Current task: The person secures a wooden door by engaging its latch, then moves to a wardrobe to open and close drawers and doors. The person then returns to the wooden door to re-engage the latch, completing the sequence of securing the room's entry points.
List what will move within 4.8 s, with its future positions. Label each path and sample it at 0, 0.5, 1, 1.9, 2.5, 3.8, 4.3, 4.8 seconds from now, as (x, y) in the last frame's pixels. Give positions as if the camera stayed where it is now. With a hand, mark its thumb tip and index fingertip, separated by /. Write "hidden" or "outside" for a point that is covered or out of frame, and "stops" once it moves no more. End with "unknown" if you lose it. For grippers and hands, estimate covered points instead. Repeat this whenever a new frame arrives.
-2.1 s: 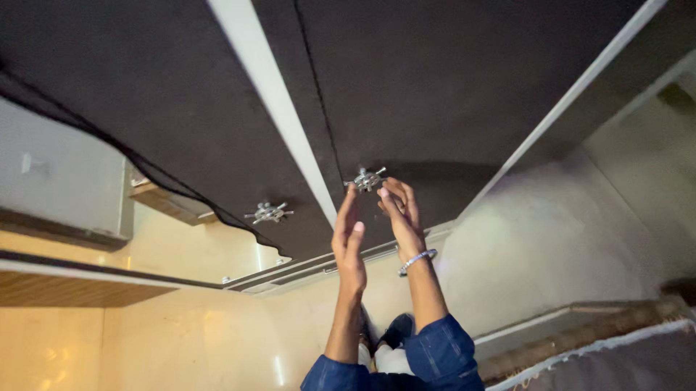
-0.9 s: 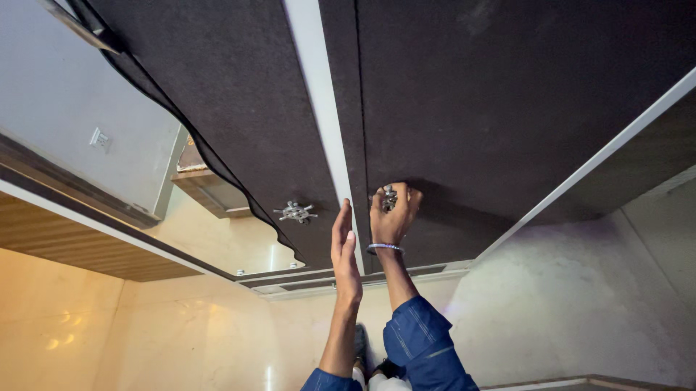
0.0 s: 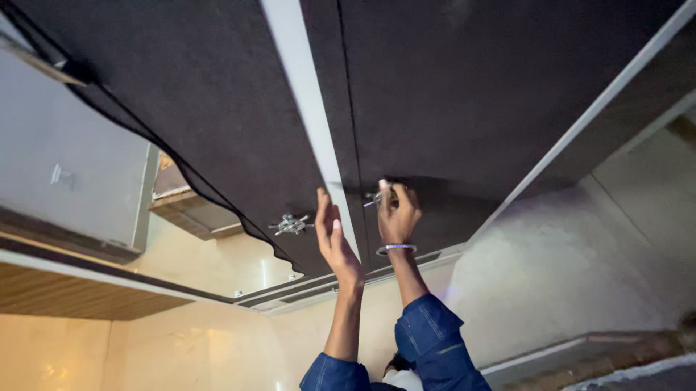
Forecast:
dark wardrobe door with glass inner rack: (440, 136) (431, 139) (451, 158) (609, 222) outside outside outside (623, 102)
left hand: (337, 221)/(325, 195) (328, 222)/(320, 195) (353, 217)/(355, 186) (473, 235)/(488, 209) (603, 269)/(622, 243) outside (673, 222)/(679, 197) (522, 181)/(518, 155)
right hand: (383, 183)/(389, 188) (393, 190)/(393, 199) (426, 217)/(424, 223) (606, 315)/(592, 301) outside outside outside (603, 210)/(604, 203)

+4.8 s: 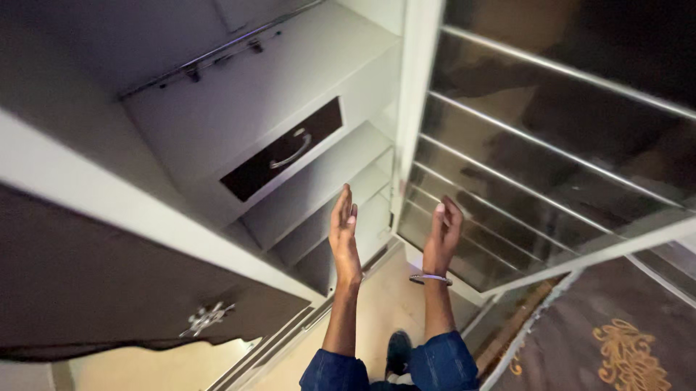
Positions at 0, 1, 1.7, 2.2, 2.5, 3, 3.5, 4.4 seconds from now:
dark drawer with curved metal handle: (285, 150) (285, 150) (285, 150) (273, 129) (275, 129) (282, 141) stops
left hand: (351, 218)/(345, 189) (258, 171)/(247, 151) (251, 168)/(236, 157) (226, 186)/(214, 174) (225, 186)/(214, 174) (226, 189)/(209, 176) (222, 186)/(207, 174) (217, 197)/(215, 186)
right hand: (441, 211)/(444, 200) (308, 142)/(300, 139) (282, 113)/(284, 115) (272, 124)/(272, 127) (275, 126)/(275, 131) (289, 147)/(286, 151) (302, 161)/(299, 164) (298, 167)/(300, 163)

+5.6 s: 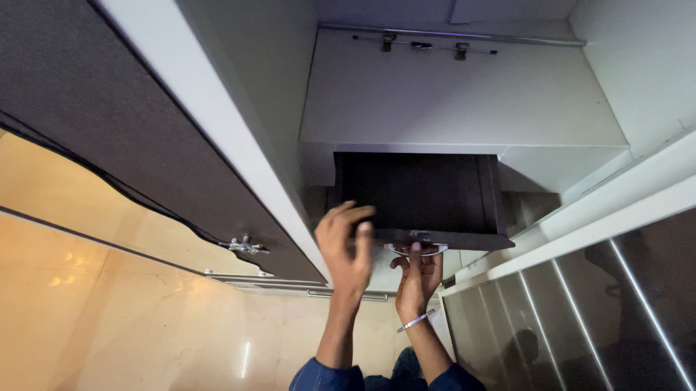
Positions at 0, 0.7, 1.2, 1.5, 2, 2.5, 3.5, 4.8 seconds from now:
dark drawer with curved metal handle: (420, 202) (419, 201) (420, 198) (418, 191) (418, 169) (410, 169) stops
dark wardrobe door with wavy mirror: (141, 195) (141, 195) (141, 195) (141, 195) (141, 195) (141, 195) (119, 214) (119, 257)
left hand: (366, 224)/(368, 212) (429, 210)/(423, 236) (372, 195)/(386, 192) (341, 218)/(347, 200) (337, 220)/(339, 201) (314, 232)/(320, 214) (223, 250)/(202, 248) (185, 302)/(190, 291)
right hand: (415, 245)/(418, 242) (415, 245)/(417, 239) (422, 229)/(423, 232) (412, 209)/(414, 210) (409, 173)/(414, 174) (403, 180)/(415, 180) (281, 258)/(284, 258) (266, 293)/(267, 294)

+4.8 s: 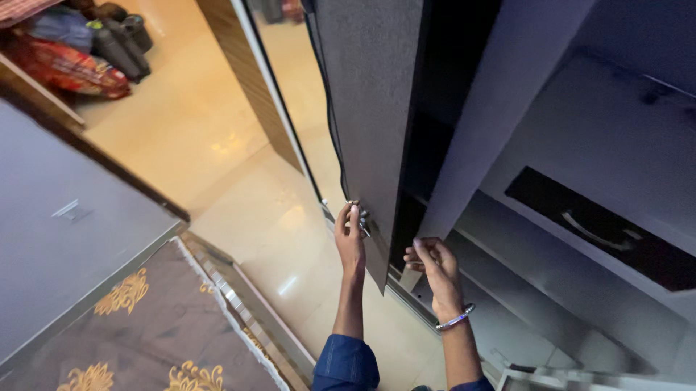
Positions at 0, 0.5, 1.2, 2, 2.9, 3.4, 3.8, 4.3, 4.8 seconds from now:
dark wardrobe door with wavy mirror: (348, 147) (310, 175) (221, 195) (203, 187) (217, 160) (213, 157) (197, 159) (191, 156) (211, 142)
left hand: (354, 208)/(356, 203) (315, 238)/(303, 224) (225, 282)/(226, 272) (192, 292)/(154, 307) (161, 260)/(116, 258) (168, 258)/(125, 262) (155, 260)/(120, 260) (143, 254)/(112, 252) (141, 235)/(106, 230)
right hand: (418, 243)/(415, 245) (358, 257)/(359, 255) (279, 289)/(279, 275) (282, 274)/(279, 267) (237, 246)/(226, 252) (212, 244)/(203, 252) (201, 246)/(196, 254) (194, 240)/(195, 248) (201, 240)/(200, 246)

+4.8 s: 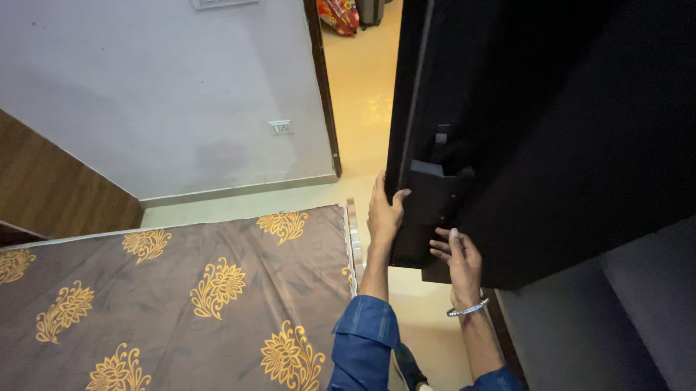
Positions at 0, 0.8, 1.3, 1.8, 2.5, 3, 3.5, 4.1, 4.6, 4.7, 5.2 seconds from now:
dark wardrobe door with wavy mirror: (522, 152) (513, 151) (503, 154) stops
left hand: (405, 190)/(382, 169) (395, 192)/(371, 177) (404, 216)/(380, 196) (491, 266)/(476, 239) (630, 329)/(616, 293) outside outside outside outside outside outside
right hand: (454, 230)/(441, 231) (457, 229)/(447, 229) (467, 248)/(457, 244) (561, 304)/(545, 295) outside outside outside outside outside outside outside

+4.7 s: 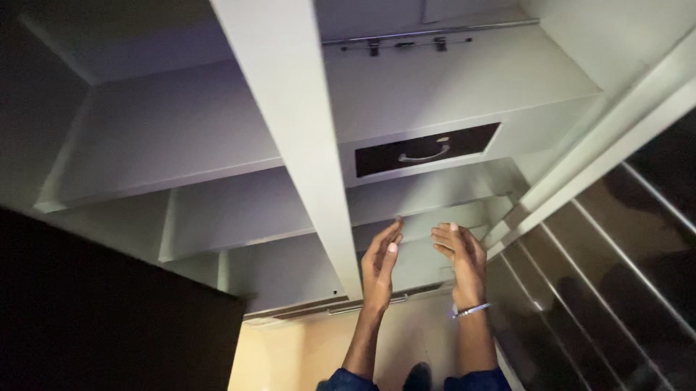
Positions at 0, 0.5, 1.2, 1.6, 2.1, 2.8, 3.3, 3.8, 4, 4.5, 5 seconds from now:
dark wardrobe door with glass inner rack: (609, 261) (609, 261) (609, 261) (609, 261) outside outside outside outside outside outside outside
left hand: (395, 244)/(397, 224) (468, 239)/(477, 216) (553, 276)/(574, 261) (653, 295)/(680, 287) outside outside (676, 302)/outside (628, 285)/(657, 279) (610, 285)/(637, 280) (585, 292)/(615, 288) (566, 300)/(587, 287)
right hand: (455, 227)/(443, 227) (563, 259)/(547, 252) outside/(688, 366) outside outside outside outside outside outside outside outside

